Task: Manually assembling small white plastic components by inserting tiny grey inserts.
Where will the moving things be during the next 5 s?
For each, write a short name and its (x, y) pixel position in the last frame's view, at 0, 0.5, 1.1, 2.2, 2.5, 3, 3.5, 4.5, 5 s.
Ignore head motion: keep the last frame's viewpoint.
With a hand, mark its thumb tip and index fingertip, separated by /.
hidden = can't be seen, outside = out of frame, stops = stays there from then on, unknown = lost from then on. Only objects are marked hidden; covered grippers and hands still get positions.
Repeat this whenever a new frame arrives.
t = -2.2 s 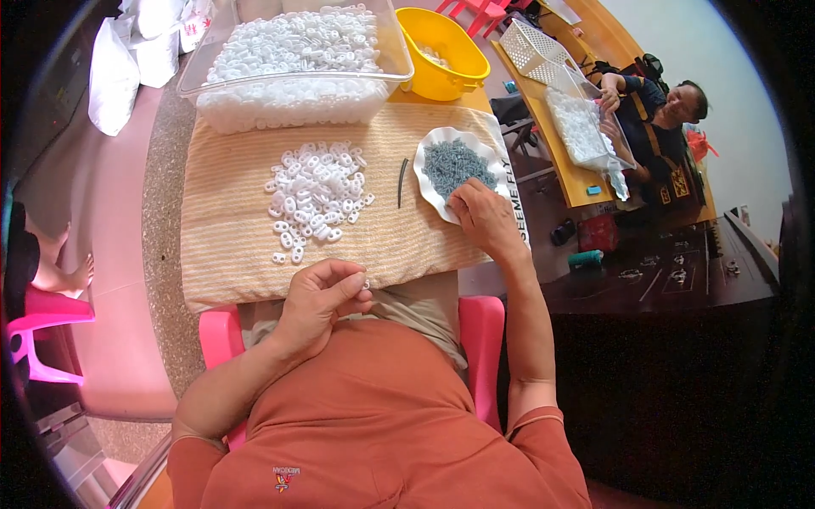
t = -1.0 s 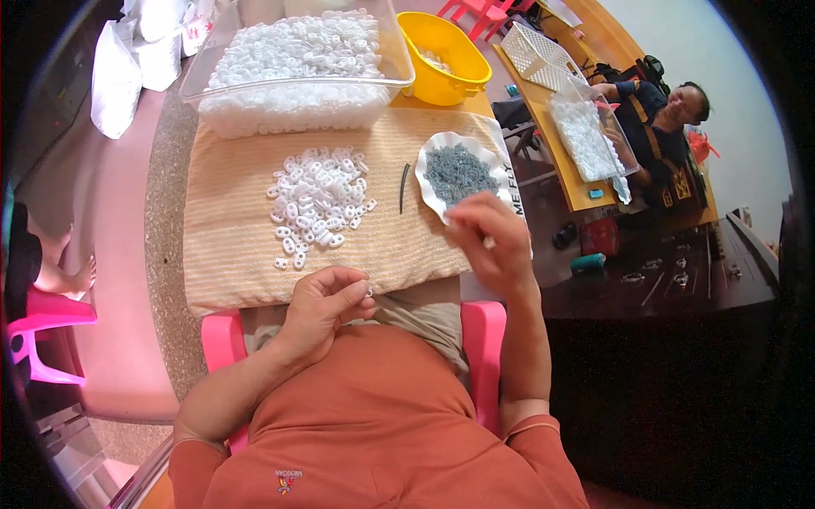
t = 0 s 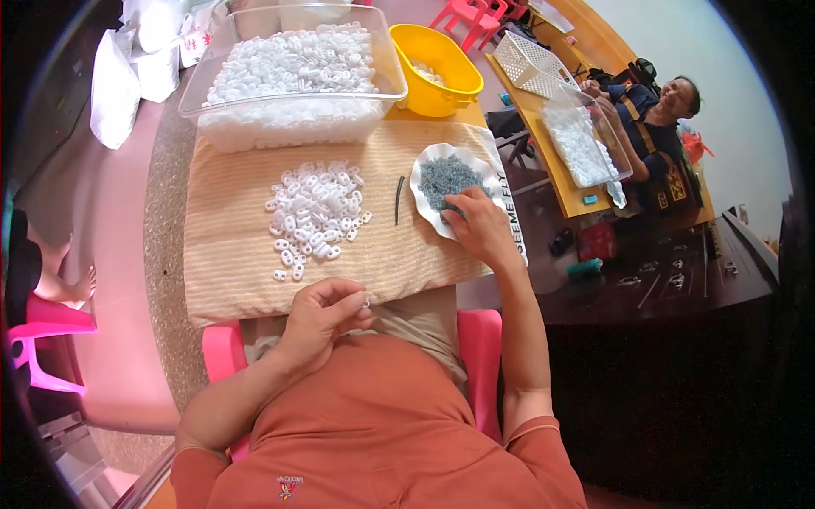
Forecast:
tiny grey spring insert: hidden hidden hidden hidden hidden hidden (394, 268) (368, 287) (368, 289)
right hand: (452, 213)/(451, 203) (449, 204)/(450, 203) (446, 204)/(447, 198) (459, 193)/(461, 192) (461, 194)/(463, 195) (462, 202)/(463, 204) (403, 266)/(403, 268) (376, 287)/(374, 295) (376, 288)/(373, 294)

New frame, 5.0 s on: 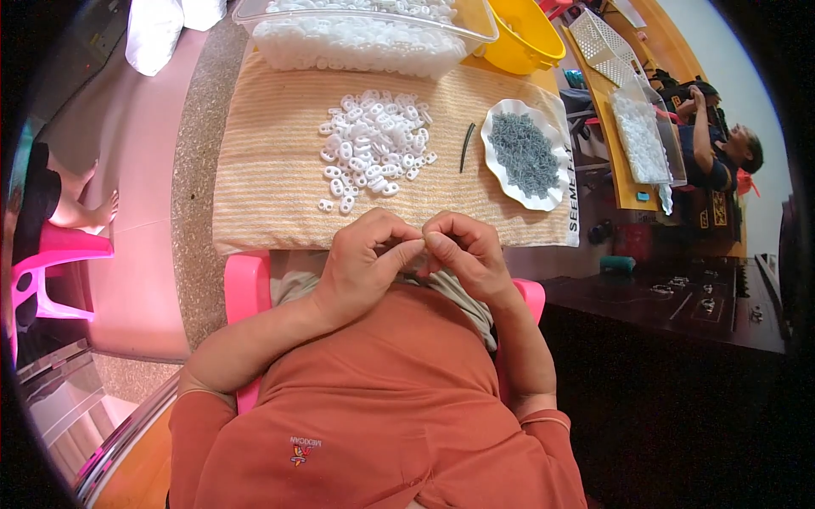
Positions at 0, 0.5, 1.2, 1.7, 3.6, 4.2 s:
left hand: (418, 245)/(417, 242) (415, 237)/(418, 238) (413, 232)/(418, 235) (408, 228)/(413, 235) (420, 247)/(421, 249) (420, 247)/(420, 251)

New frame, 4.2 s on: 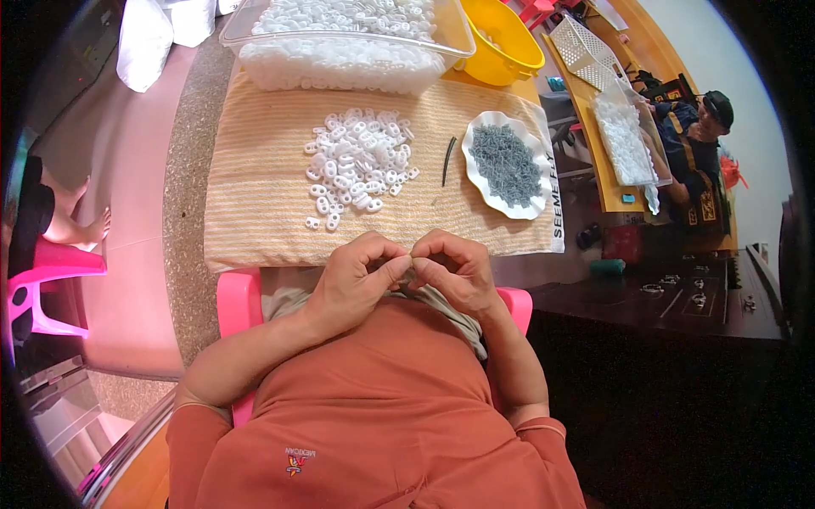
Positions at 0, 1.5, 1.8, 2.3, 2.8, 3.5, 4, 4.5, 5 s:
right hand: (419, 262)/(415, 261) (416, 255)/(414, 257) (415, 256)/(412, 258) (418, 265)/(416, 260) (424, 270)/(421, 261) (424, 272)/(427, 262) (424, 269)/(433, 261) (448, 197)/(450, 193) (425, 254)/(417, 242)

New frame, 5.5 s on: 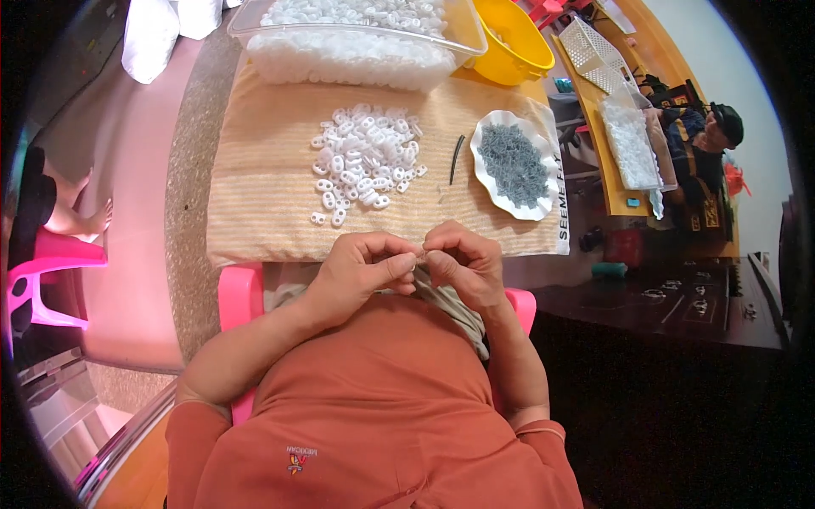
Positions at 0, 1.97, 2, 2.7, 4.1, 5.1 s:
left hand: (410, 259)/(418, 259) (402, 252)/(408, 244) (403, 252)/(408, 244) (403, 253)/(410, 245) (404, 258)/(409, 249) (402, 252)/(405, 241)

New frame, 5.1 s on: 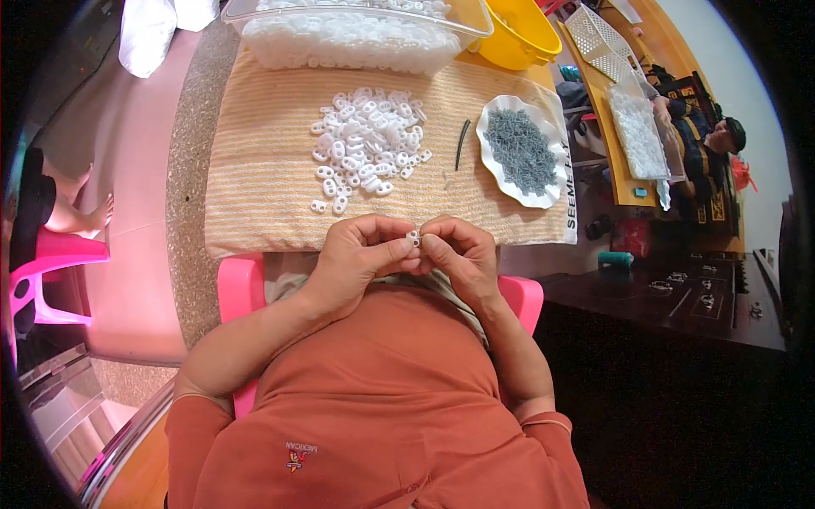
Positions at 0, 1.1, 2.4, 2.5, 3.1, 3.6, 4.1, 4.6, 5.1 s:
small white plastic clip piece: (414, 238) (412, 238) (378, 205) (382, 205) (386, 213) (388, 213) stops
small white plastic clip piece: hidden hidden (404, 198) (406, 201) (398, 215) (398, 216) (395, 216) (398, 216) (402, 225)
left hand: (406, 241)/(410, 229) (403, 240)/(408, 231) (369, 208)/(371, 197) (372, 210)/(373, 198) (378, 216)/(380, 204) (379, 217)/(383, 206) unknown
right hand: (429, 239)/(420, 239) (425, 238)/(416, 238) (408, 203)/(405, 192) (410, 205)/(405, 193) (405, 224)/(396, 201) (406, 224)/(396, 202) (405, 225)/(398, 209) (411, 219)/(404, 213) (417, 222)/(407, 215)

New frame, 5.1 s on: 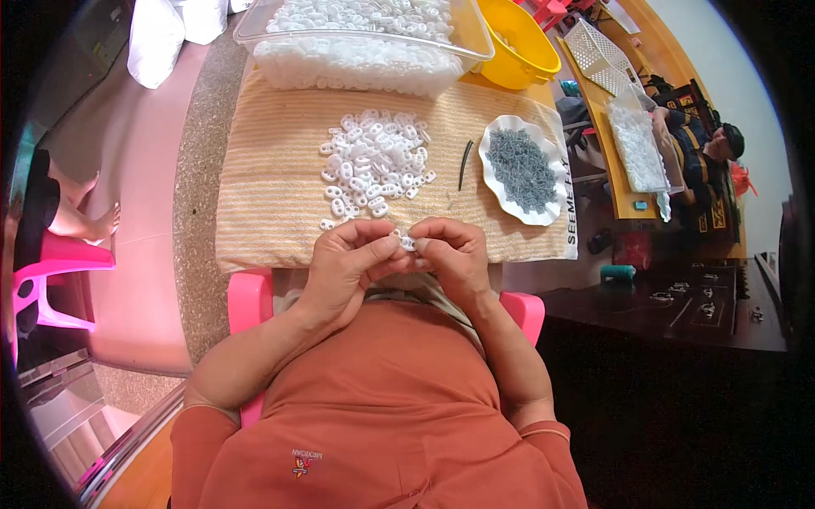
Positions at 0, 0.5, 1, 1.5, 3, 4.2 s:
small white plastic clip piece: (397, 237) (398, 237) (399, 236) hidden (399, 235) (377, 206)
small white plastic clip piece: (407, 243) (406, 240) (407, 236) (407, 235) (414, 230) (412, 216)
right hand: (421, 241)/(412, 233) (418, 238)/(411, 228) (416, 241)/(408, 224) (415, 240)/(407, 223) (421, 239)/(413, 219) (416, 227)/(413, 207)

